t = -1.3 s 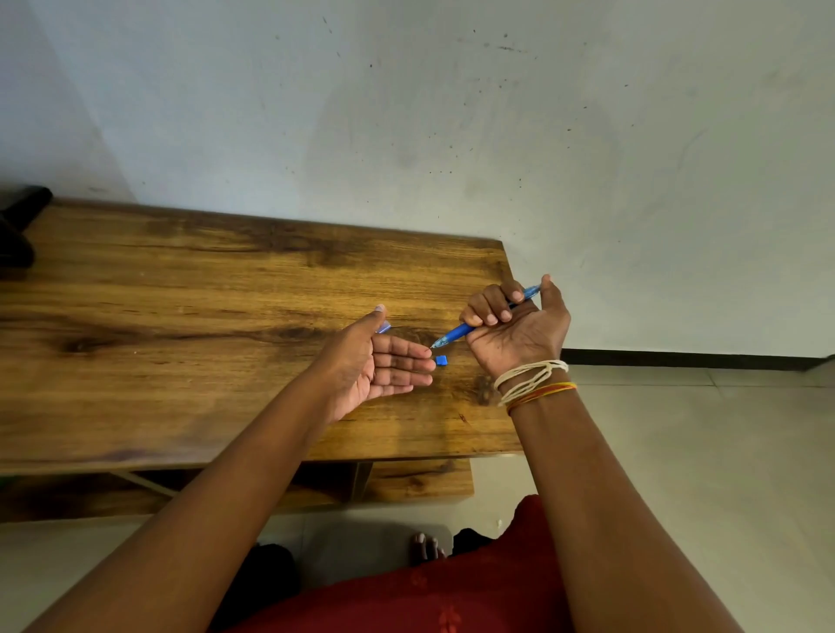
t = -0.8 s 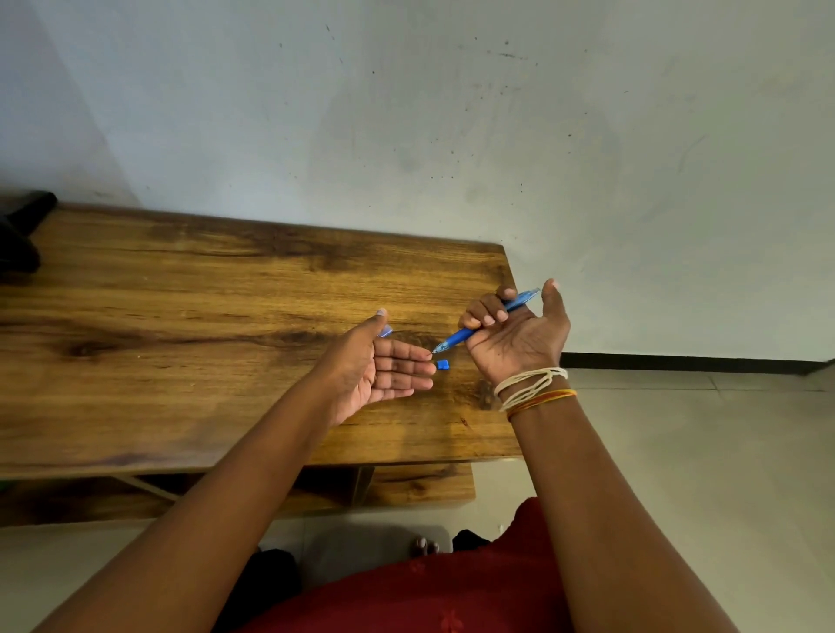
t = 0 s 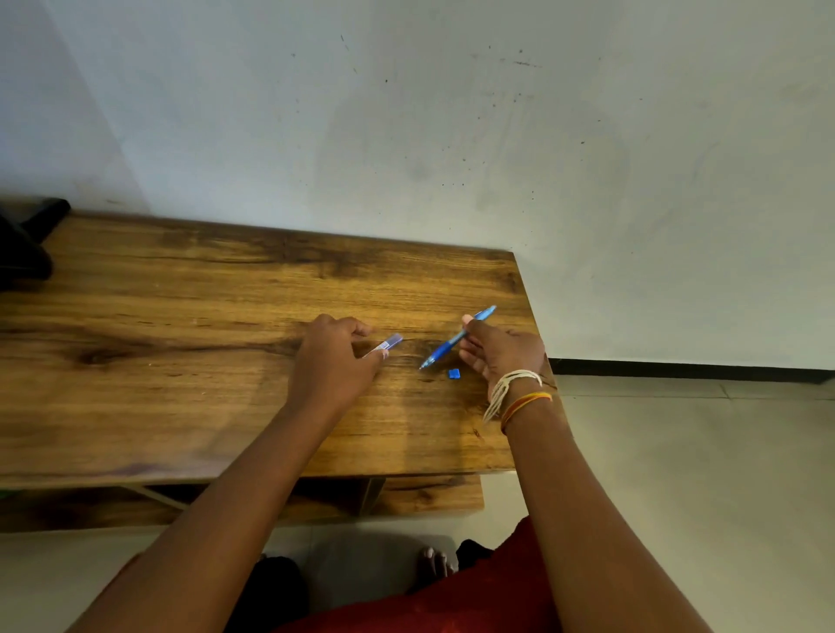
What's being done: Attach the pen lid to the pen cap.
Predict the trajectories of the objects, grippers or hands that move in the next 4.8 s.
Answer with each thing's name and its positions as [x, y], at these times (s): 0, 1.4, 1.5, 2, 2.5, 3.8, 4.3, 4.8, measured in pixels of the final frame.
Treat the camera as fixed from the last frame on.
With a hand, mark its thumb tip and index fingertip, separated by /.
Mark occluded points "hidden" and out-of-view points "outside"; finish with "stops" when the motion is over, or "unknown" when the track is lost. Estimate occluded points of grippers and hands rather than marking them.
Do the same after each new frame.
blue mechanical pencil: [458, 337] [446, 344] [446, 344] [446, 344] [446, 344] [446, 344] [444, 343] [399, 314]
clear lead refill tube: [384, 348] [398, 336] [400, 334] [399, 328] [395, 325] [384, 337] [365, 338] [359, 321]
small blue lid: [454, 373] hidden hidden hidden hidden [395, 309] [371, 316] [362, 301]
left hand: [382, 351]/[373, 334] [398, 349]/[394, 340] [400, 348]/[396, 340] [390, 336]/[390, 330] [386, 335]/[384, 325] [385, 342]/[383, 338] [369, 336]/[366, 340] [359, 318]/[356, 317]
right hand: [462, 317]/[470, 327] [447, 383]/[460, 369] [447, 373]/[454, 364] [432, 303]/[435, 300] [418, 304]/[419, 305] [414, 322]/[394, 300] [426, 345]/[447, 354] [396, 325]/[403, 334]

